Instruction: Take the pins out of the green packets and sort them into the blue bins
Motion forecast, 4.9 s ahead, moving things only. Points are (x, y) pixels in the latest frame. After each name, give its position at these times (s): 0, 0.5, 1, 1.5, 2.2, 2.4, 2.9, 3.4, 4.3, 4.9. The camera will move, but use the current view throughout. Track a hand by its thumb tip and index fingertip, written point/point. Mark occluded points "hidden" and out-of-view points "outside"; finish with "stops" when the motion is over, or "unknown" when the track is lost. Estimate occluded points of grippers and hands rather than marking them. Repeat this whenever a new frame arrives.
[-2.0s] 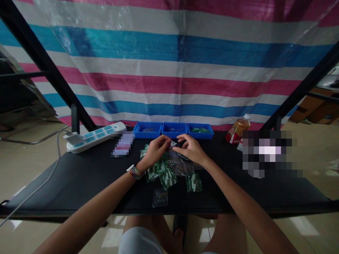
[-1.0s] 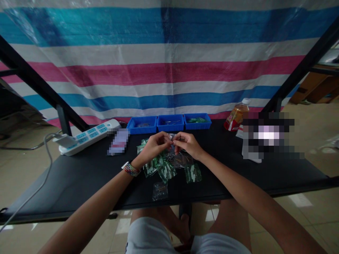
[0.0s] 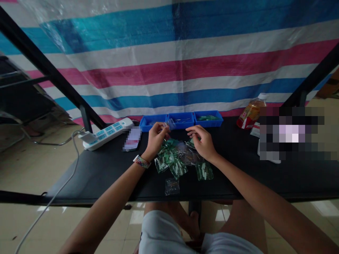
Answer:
green packet: (190, 144) (190, 144) (195, 142) (196, 134) (185, 134) (184, 136) (186, 134) (214, 111) hidden hidden
small clear packet of pins: hidden hidden hidden hidden hidden hidden hidden hidden (185, 146) (182, 135)
left hand: (170, 126)/(166, 127) (157, 122)/(160, 120) (175, 132)/(176, 132) (178, 135)/(179, 134) (182, 136)/(178, 144) (176, 131)/(176, 148) (183, 137)/(179, 136) (182, 141)/(184, 135) (179, 142)/(182, 142) (183, 138)/(180, 137)
right hand: (194, 135)/(186, 132) (199, 132)/(195, 132) (195, 142)/(197, 139) (195, 134)/(193, 128) (181, 141)/(184, 138) (182, 139)/(185, 139) (187, 135)/(185, 126) (209, 117)/(210, 116) (180, 151)/(181, 144) (183, 136)/(185, 134)

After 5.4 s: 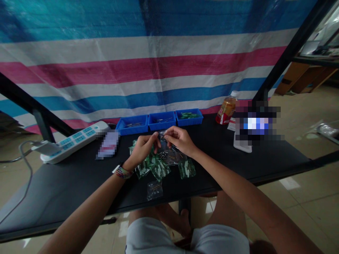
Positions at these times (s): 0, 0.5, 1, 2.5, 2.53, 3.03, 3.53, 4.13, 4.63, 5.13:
small clear packet of pins: (162, 138) (163, 136) (138, 126) hidden hidden hidden hidden hidden hidden hidden
thin metal pin: hidden hidden hidden (164, 136) (164, 136) (164, 136) (161, 117) hidden hidden hidden
thin metal pin: hidden hidden hidden hidden hidden hidden (173, 141) (169, 138) (165, 136) (164, 136)
left hand: (158, 133)/(159, 147) (163, 137)/(163, 140) (142, 124)/(139, 123) (162, 136)/(161, 143) (161, 135)/(161, 143) (161, 137)/(159, 139) (164, 146)/(168, 145) (167, 148)/(171, 147) (162, 136)/(163, 140) (163, 139)/(161, 139)
right hand: (162, 138)/(165, 136) (167, 136)/(163, 137) (173, 142)/(170, 140) (166, 135)/(168, 135) (165, 135)/(168, 135) (167, 136)/(170, 136) (175, 119)/(172, 115) (176, 141)/(174, 142) (168, 137)/(170, 135) (165, 134)/(169, 135)

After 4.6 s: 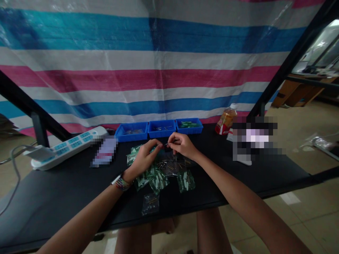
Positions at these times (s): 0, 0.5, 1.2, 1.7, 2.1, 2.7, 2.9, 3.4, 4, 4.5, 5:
thin metal pin: (165, 145) (164, 145) (165, 145) (165, 147) (165, 146) (162, 127) hidden hidden hidden hidden hidden
thin metal pin: hidden hidden hidden hidden hidden (180, 151) (180, 151) (180, 151) (160, 146) stops
left hand: (162, 145)/(163, 149) (163, 148)/(161, 148) (162, 147)/(160, 149) (161, 147)/(161, 150) (162, 148)/(160, 149) (156, 144)/(157, 144) (154, 143)/(155, 145) (157, 145)/(158, 147) (157, 142)/(154, 151) (161, 145)/(158, 145) (158, 142)/(156, 152)
right hand: (168, 146)/(170, 144) (165, 143)/(169, 144) (168, 145)/(170, 144) (166, 148)/(171, 145) (166, 147)/(171, 144) (166, 126)/(168, 126) (182, 121)/(181, 123) (176, 148)/(177, 148) (162, 147)/(165, 146) (164, 141)/(167, 143) (162, 146)/(167, 144)

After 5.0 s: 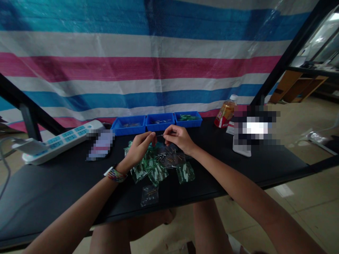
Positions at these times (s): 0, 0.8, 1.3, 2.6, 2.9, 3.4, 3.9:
thin metal pin: (160, 135) (162, 117) hidden hidden hidden hidden hidden
small clear packet of pins: hidden (170, 148) (170, 148) (159, 136) (158, 137) (132, 123) hidden
left hand: (156, 134)/(155, 145) (154, 134)/(152, 139) (153, 136)/(152, 139) (158, 135)/(154, 145) (158, 134)/(157, 143) (131, 123)/(125, 123) (131, 122)/(131, 119)
right hand: (161, 137)/(165, 136) (166, 121)/(167, 119) (170, 148)/(168, 146) (161, 136)/(165, 135) (161, 139)/(162, 137) (160, 154)/(157, 147) (160, 153)/(158, 151)

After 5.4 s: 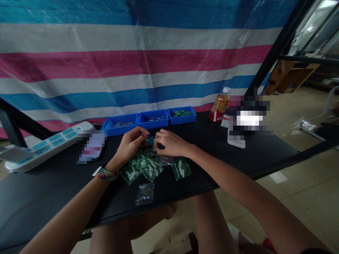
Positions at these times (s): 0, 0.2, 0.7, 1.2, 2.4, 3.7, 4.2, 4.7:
thin metal pin: hidden hidden (155, 136) (153, 133) (146, 119) hidden hidden hidden
small clear packet of pins: hidden hidden hidden hidden (159, 142) (153, 134) (154, 137) (150, 131)
left hand: (147, 136)/(149, 135) (149, 136)/(149, 140) (150, 136)/(148, 143) (151, 135)/(147, 138) (144, 122)/(144, 121) (153, 135)/(150, 138) (151, 134)/(148, 145) (151, 134)/(150, 133)
right hand: (157, 148)/(159, 150) (157, 142)/(159, 143) (156, 137)/(158, 136) (156, 132)/(158, 131) (157, 133)/(157, 131) (155, 134)/(156, 131) (152, 134)/(154, 133) (155, 133)/(154, 131)

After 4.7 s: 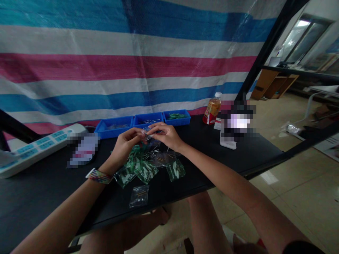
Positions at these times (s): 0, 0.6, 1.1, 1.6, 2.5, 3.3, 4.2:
small clear packet of pins: (146, 133) (119, 125) hidden hidden hidden hidden hidden
small clear packet of pins: hidden (155, 143) (155, 143) (158, 135) (149, 139) (120, 124) hidden
left hand: (146, 136)/(145, 135) (117, 124)/(110, 126) (108, 126)/(107, 127) (124, 124)/(123, 126) (144, 135)/(144, 146) (124, 125)/(120, 122) (133, 134)/(137, 133)
right hand: (150, 136)/(149, 134) (161, 135)/(159, 133) (163, 137)/(162, 140) (161, 130)/(159, 131) (153, 135)/(150, 132) (162, 130)/(156, 128) (170, 126)/(168, 127)

